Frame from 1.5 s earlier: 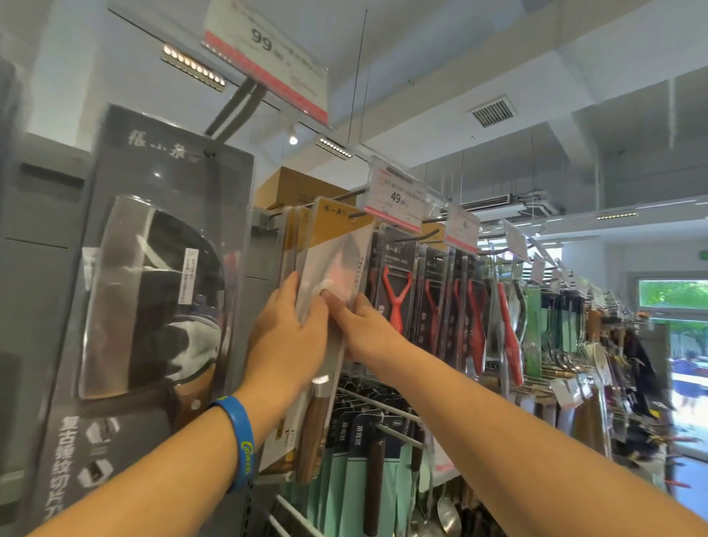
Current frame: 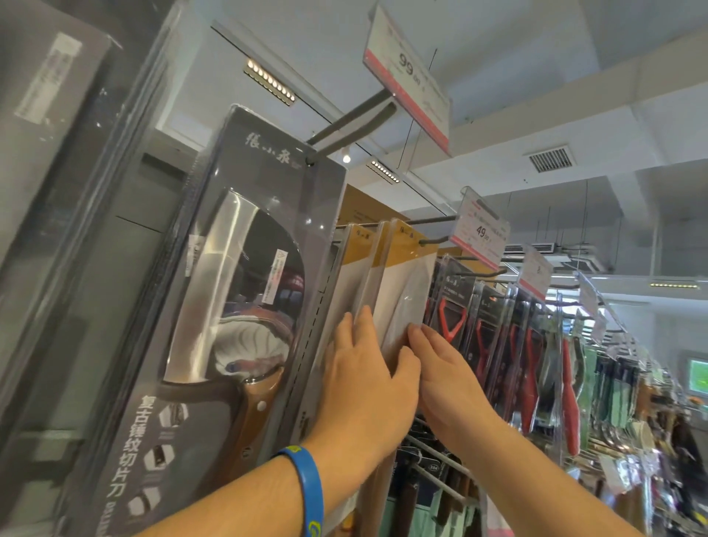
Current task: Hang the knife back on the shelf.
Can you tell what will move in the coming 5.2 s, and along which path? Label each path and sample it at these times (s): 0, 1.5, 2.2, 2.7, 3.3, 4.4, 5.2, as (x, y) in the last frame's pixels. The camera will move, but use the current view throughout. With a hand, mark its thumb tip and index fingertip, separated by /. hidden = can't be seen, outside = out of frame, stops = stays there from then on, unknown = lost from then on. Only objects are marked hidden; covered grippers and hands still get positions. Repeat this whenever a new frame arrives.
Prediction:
wood-handled knife in yellow and white pack: (384, 354) (387, 370) (387, 370) (387, 370) (387, 370) (387, 370) hidden
yellow and white knife pack: (342, 299) (346, 335) (371, 306) (356, 355) (356, 355) (356, 355) hidden
yellow and white knife pack: hidden hidden (353, 284) (348, 296) (346, 309) (351, 335) hidden
left hand: (406, 339)/(361, 291) (338, 269)/(340, 301) (377, 300)/(366, 289) (324, 267)/(325, 287) (318, 278)/(340, 300) (345, 299)/(331, 304) outside
right hand: (410, 330)/(394, 325) (460, 284)/(383, 313) (473, 296)/(396, 316) (451, 280)/(383, 306) (437, 282)/(375, 300) (450, 309)/(419, 320) outside

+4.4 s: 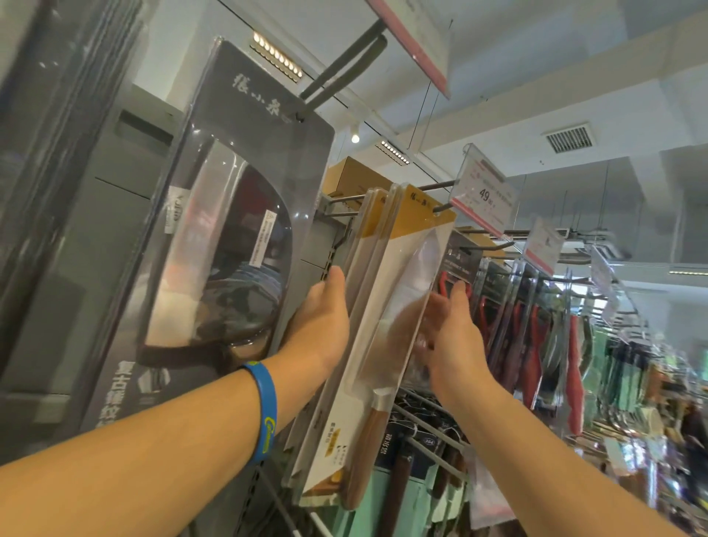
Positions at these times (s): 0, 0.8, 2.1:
left hand: (339, 268)/(327, 275) outside unknown
right hand: (451, 282)/(418, 293) (96, 532)/outside unknown

